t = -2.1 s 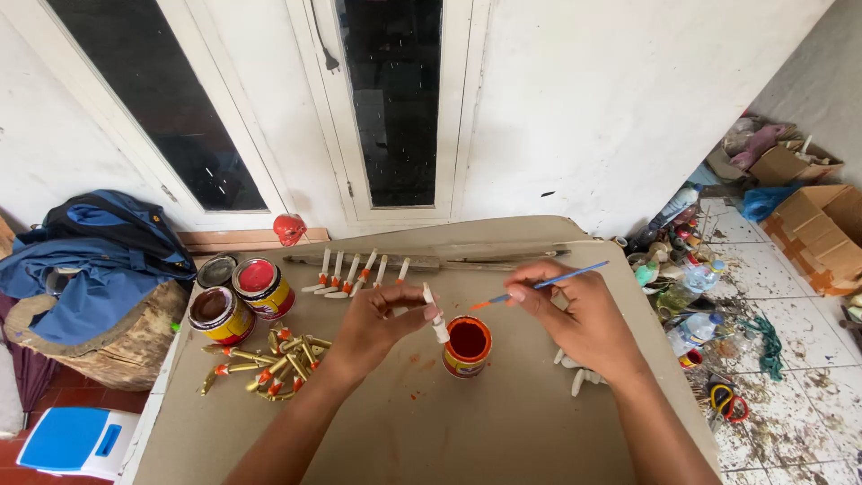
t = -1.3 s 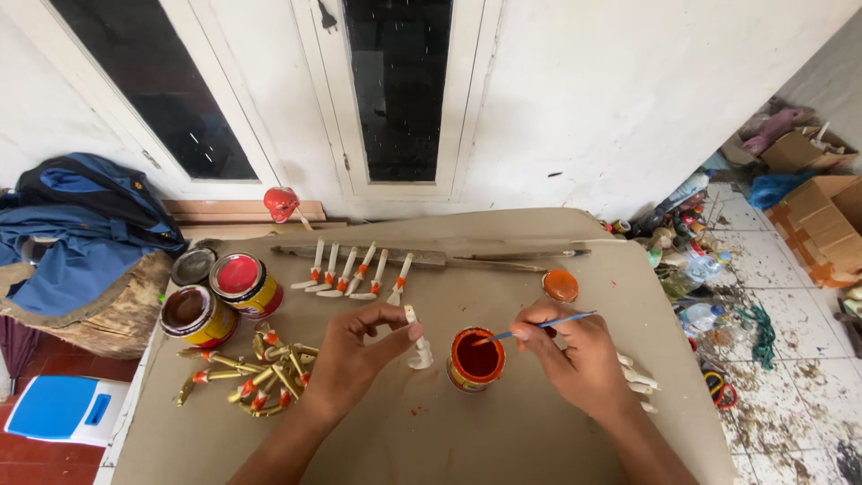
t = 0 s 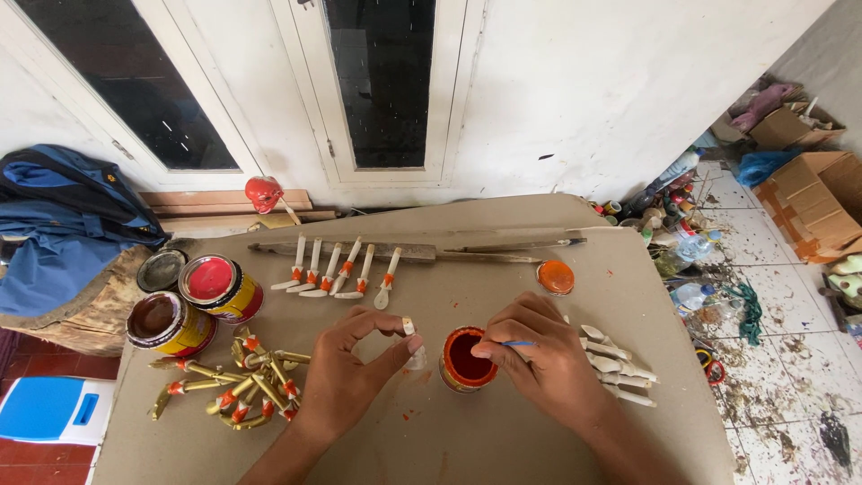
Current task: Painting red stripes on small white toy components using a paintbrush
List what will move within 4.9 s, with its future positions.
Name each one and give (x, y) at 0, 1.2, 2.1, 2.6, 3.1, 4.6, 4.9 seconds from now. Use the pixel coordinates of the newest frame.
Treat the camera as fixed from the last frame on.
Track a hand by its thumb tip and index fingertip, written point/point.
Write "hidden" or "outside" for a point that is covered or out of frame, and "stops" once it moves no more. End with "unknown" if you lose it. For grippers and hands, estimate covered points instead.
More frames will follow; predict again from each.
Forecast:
blue-handled paintbrush: (506, 344) (533, 388) (532, 434) (532, 433) (532, 429) (540, 424) (538, 421)
small white toy limb: (414, 344) (414, 364) (418, 371) (418, 369) (419, 368) (417, 359) (418, 359)
left hand: (416, 341)/(410, 331) (414, 350)/(399, 351) stops
right hand: (480, 347)/(485, 346) (484, 373)/(501, 374) (470, 411)/(508, 419) (469, 407)/(507, 421) (472, 401)/(508, 414) (479, 396)/(512, 412) (478, 393)/(511, 409)

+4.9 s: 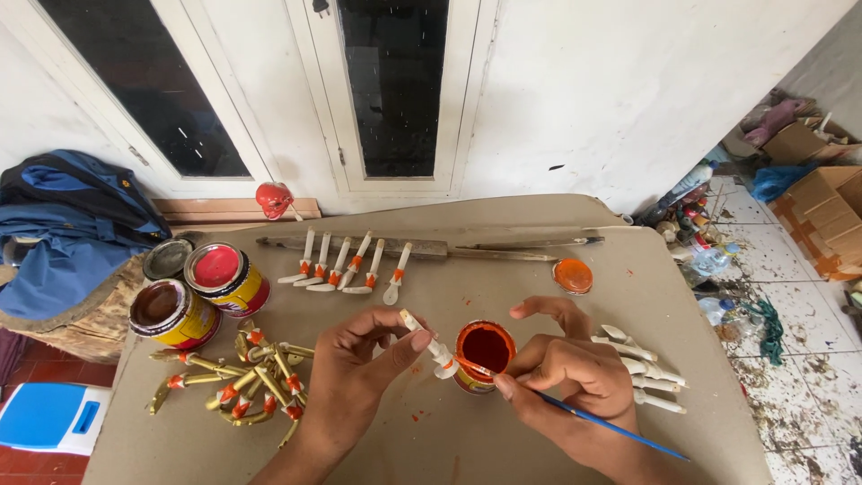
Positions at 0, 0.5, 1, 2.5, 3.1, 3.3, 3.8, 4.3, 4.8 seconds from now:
left hand: (428, 338)/(418, 338) (427, 336)/(423, 335) (426, 337)/(427, 330) (425, 339)/(424, 328) (427, 341)/(419, 334) (430, 341)/(417, 339) (430, 346)/(409, 340) (430, 347)/(397, 346) (431, 346)/(400, 348)

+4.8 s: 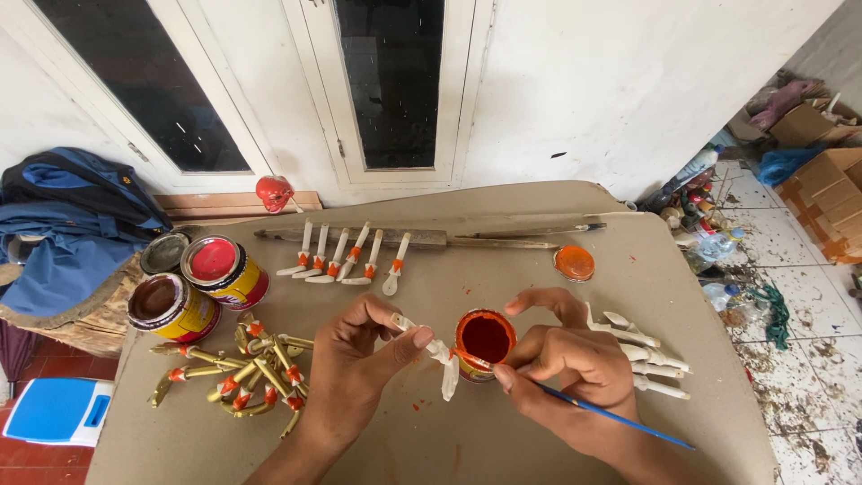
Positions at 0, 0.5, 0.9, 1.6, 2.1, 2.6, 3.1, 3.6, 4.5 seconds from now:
blue-handled paintbrush: (572, 400) (571, 415) (573, 418) (572, 417) (578, 354) (542, 316) (520, 321) (588, 285) (522, 314)
right hand: (498, 370)/(543, 386) (493, 385)/(534, 400) (494, 388)/(539, 404) (496, 377)/(538, 401) (522, 347)/(535, 335) (512, 317)/(509, 324) (497, 324)/(492, 330) (558, 296)/(543, 299) (493, 324)/(488, 328)

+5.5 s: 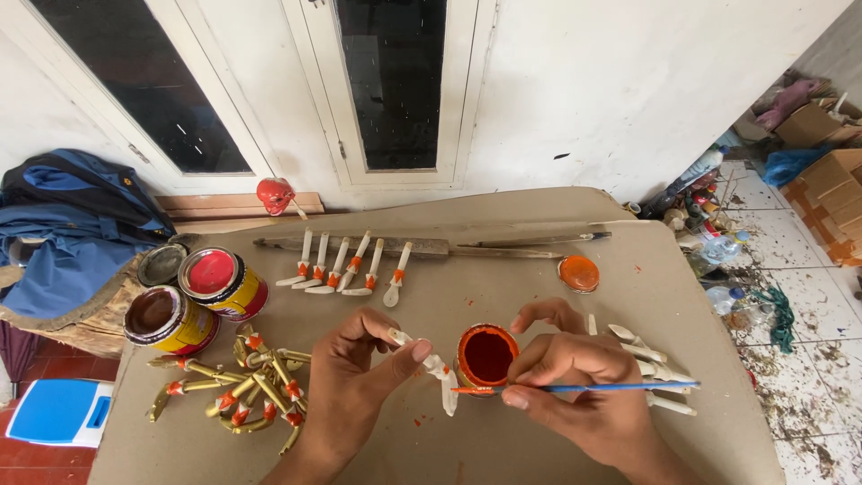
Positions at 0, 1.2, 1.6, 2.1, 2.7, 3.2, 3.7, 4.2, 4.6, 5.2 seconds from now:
blue-handled paintbrush: (576, 388) (572, 379) (571, 382) (570, 386) (573, 378) (573, 381) (574, 382) (578, 374) stops
left hand: (427, 349)/(395, 351) (432, 353)/(398, 355) (432, 353)/(398, 357) (433, 353)/(399, 357) (431, 353)/(402, 354) (430, 351)/(401, 353) (430, 352)/(406, 348) (431, 354)/(412, 346) stops
right hand: (506, 394)/(537, 391) (505, 373)/(546, 385) (505, 377)/(543, 391) (503, 379)/(548, 391) (507, 367)/(554, 385) (507, 373)/(551, 388) (505, 375)/(550, 389) (511, 364)/(550, 381) (519, 357)/(564, 377) (517, 357)/(562, 375)

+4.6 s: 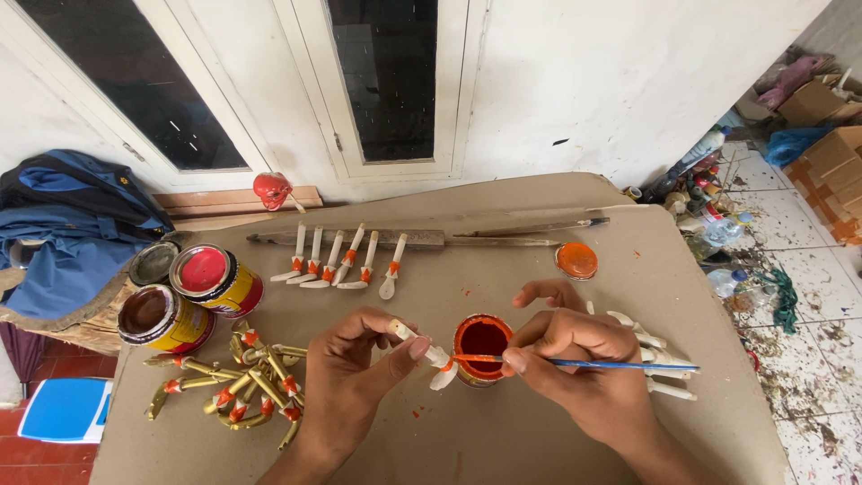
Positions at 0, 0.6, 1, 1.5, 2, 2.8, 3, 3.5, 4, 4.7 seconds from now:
blue-handled paintbrush: (575, 362) (576, 360) (577, 360) (574, 371) (580, 362) (573, 371) (569, 369) (559, 375) (563, 372) (581, 370)
small white toy limb: (432, 353) (431, 352) (432, 351) (431, 353) (434, 353) (434, 357) (433, 362) stops
left hand: (426, 347)/(406, 339) (423, 348)/(409, 339) (423, 352)/(409, 337) (420, 351)/(414, 337) (421, 356)/(420, 334) (421, 352)/(423, 332) (420, 350)/(427, 328) stops
right hand: (511, 348)/(557, 367) (509, 348)/(555, 365) (514, 348)/(560, 366) (505, 364)/(554, 381) (518, 354)/(554, 370) (508, 371)/(552, 378) (513, 384)/(535, 385) (513, 398)/(528, 388) (512, 394)/(530, 387) (515, 378)/(552, 382)

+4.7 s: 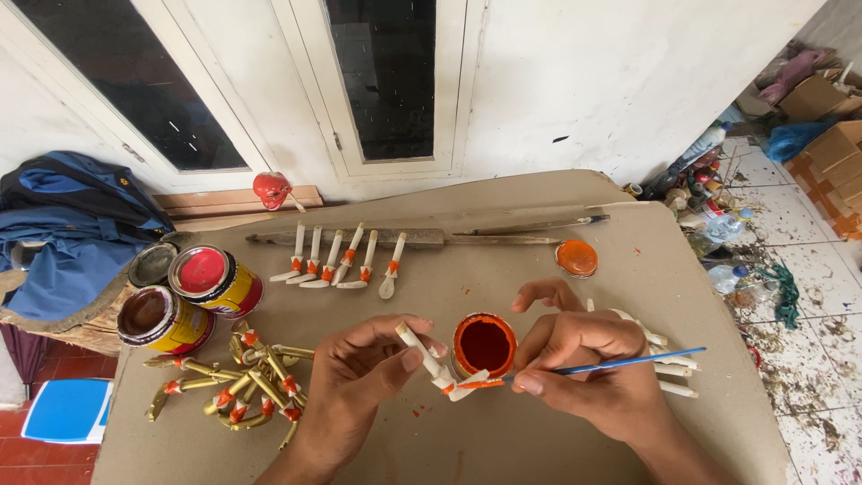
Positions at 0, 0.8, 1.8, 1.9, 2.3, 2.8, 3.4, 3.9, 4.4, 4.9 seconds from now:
blue-handled paintbrush: (580, 369) (579, 370) (602, 365) (604, 378) (607, 391) stops
small white toy limb: (432, 365) (434, 359) (438, 354) (442, 352) (456, 348) (464, 346) (474, 356) (476, 360) (471, 354) (468, 350)
left hand: (420, 353)/(432, 329) (425, 355)/(424, 333) (425, 356)/(431, 332) (429, 359)/(437, 339) (432, 383)/(448, 375) (438, 386)/(455, 379) (446, 391)/(468, 399) (455, 395)/(472, 407) (444, 390)/(466, 398) (442, 389)/(461, 390)
right hand: (515, 378)/(552, 382) (506, 370)/(541, 377) (528, 352)/(555, 363) (525, 355)/(574, 363) (530, 353)/(585, 378) stops

